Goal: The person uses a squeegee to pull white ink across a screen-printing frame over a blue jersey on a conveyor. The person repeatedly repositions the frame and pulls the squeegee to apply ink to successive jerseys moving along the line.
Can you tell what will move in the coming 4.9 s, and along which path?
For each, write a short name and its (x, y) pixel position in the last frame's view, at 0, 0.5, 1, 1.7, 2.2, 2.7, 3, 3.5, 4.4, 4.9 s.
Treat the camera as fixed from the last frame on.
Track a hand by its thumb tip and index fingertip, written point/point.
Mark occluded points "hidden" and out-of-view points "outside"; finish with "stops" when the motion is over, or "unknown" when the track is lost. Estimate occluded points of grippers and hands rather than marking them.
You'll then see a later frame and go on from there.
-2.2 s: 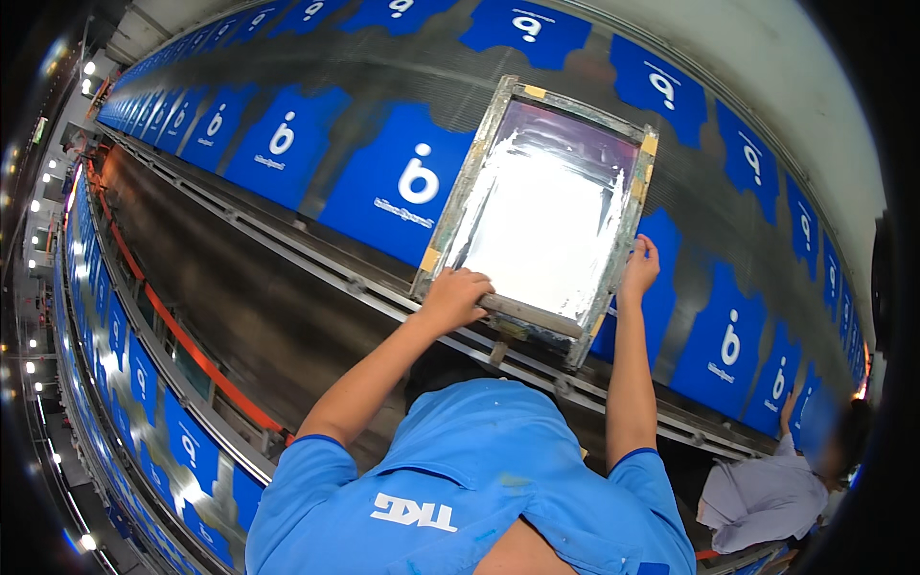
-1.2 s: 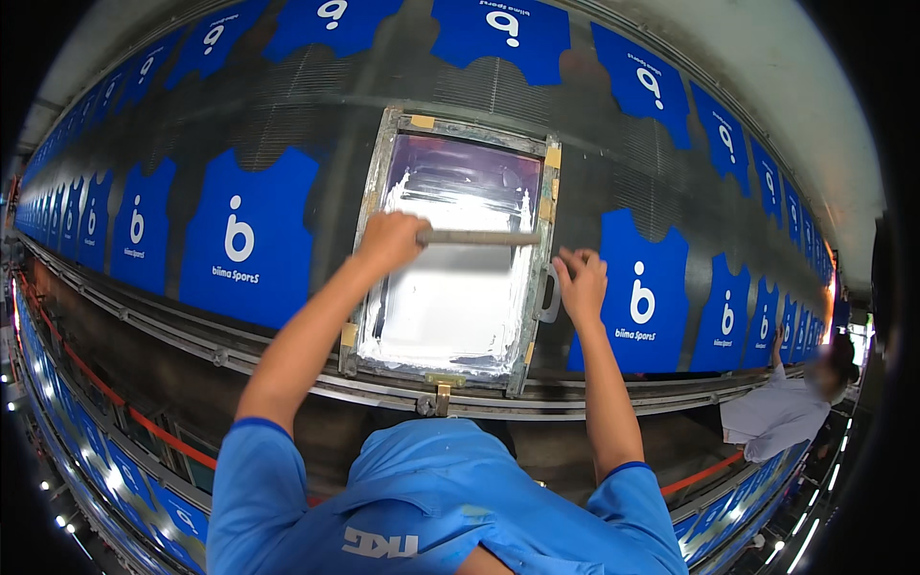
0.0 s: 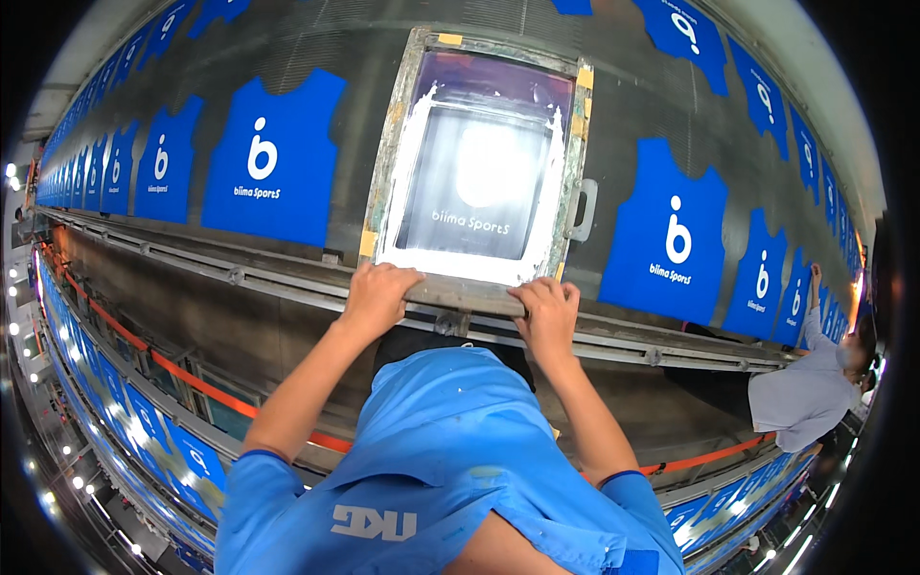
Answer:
ink squeegee: (463, 296) (502, 108) (467, 271) (503, 111) (466, 279) (501, 105) (501, 110) (463, 276) (507, 101) (487, 204)
left hand: (399, 292)/(421, 272) (452, 113)/(453, 99) (411, 267)/(425, 253) (453, 112)/(454, 96) (407, 269)/(421, 260) (452, 110)/(456, 95) (452, 113)/(454, 98) (418, 273)/(420, 256) (483, 113)/(465, 90) (441, 217)/(462, 197)
right hand: (519, 311)/(518, 284) (546, 132)/(560, 122) (525, 289)/(526, 267) (544, 134)/(560, 127) (523, 297)/(522, 274) (547, 128)/(563, 120) (544, 132)/(560, 122) (515, 291)/(520, 273) (583, 192)/(593, 187) (580, 166)/(590, 158)

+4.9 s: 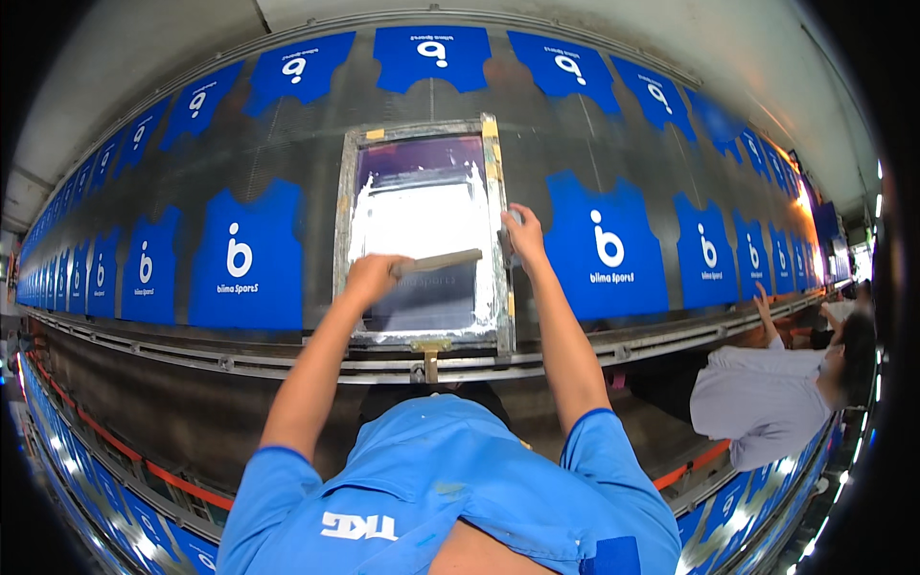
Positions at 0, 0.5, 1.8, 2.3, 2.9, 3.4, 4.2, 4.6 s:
metal screen-printing frame: (423, 237) (340, 234) (248, 248) (242, 239) (234, 237) (244, 233) stops
ink squeegee: (430, 264) (353, 330) (226, 346) (212, 357) (207, 358) stops
left hand: (394, 284)/(408, 263) (314, 347)/(323, 326) (199, 352)/(207, 333) (199, 352)/(202, 337) stops
right hand: (503, 215)/(511, 207) (425, 201)/(433, 199) (277, 250)/(292, 235) (274, 257)/(284, 241) stops

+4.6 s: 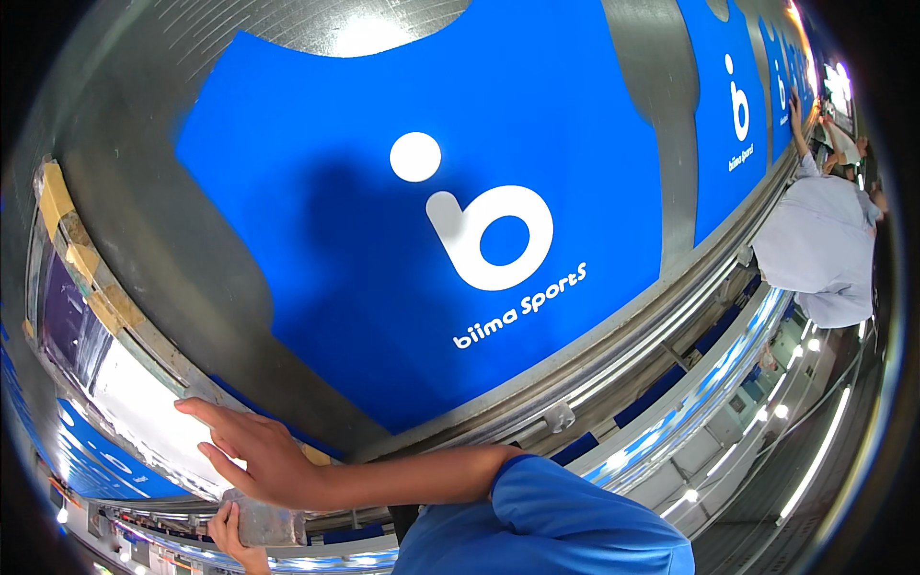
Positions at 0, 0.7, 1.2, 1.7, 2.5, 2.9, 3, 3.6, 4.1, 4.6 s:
metal screen-printing frame: (126, 377) (133, 394) (133, 399) (131, 391) (155, 376) (156, 384) (156, 387) (167, 392) stops
ink squeegee: (264, 520) (272, 524) (275, 527) (267, 522) (247, 480) (270, 469) (274, 476) (99, 374) (121, 371) (276, 501)
left hand: (253, 524)/(236, 509) (266, 530)/(243, 514) (263, 530)/(245, 515) (259, 528)/(241, 512) (232, 514)/(220, 511) (245, 492)/(238, 487) (244, 497)/(241, 493) (107, 405)/(92, 385) (125, 401)/(109, 382) (259, 510)/(250, 504)
right hand: (208, 451)/(184, 406) (228, 453)/(200, 425) (238, 462)/(211, 431) (230, 453)/(203, 424) (206, 368)/(196, 342) (204, 349)/(205, 323) (206, 350)/(207, 324) (124, 380)/(83, 341) (157, 362)/(146, 336) (327, 493)/(302, 498)

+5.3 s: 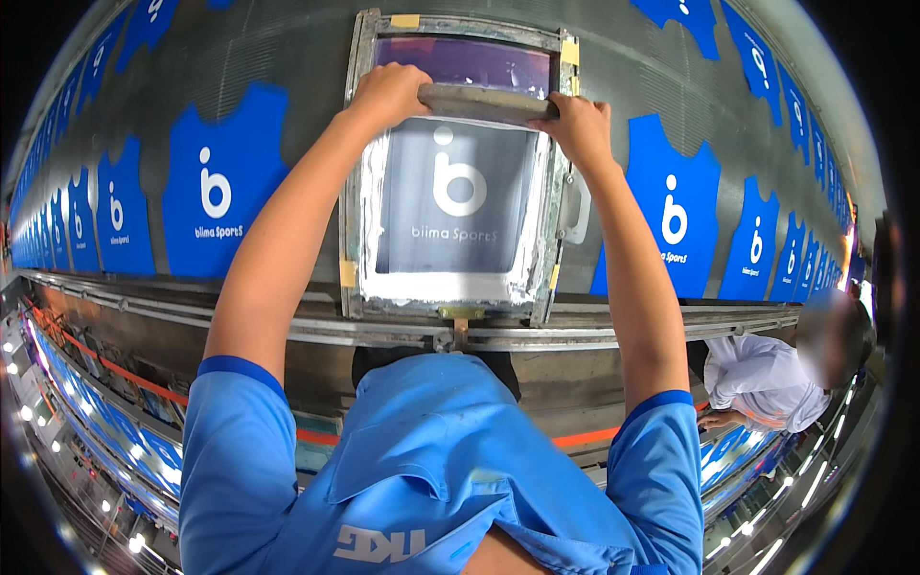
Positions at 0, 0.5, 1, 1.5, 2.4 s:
ink squeegee: (482, 103) (459, 277) (486, 101) (462, 281) (470, 206)
left hand: (424, 114)/(427, 98) (400, 276)/(414, 255) (426, 110)/(430, 96) (405, 285)/(415, 267) (408, 209)/(417, 197)
right hand: (532, 128)/(550, 116) (522, 278)/(522, 263) (537, 125)/(557, 114) (524, 285)/(523, 269) (524, 221)/(534, 207)

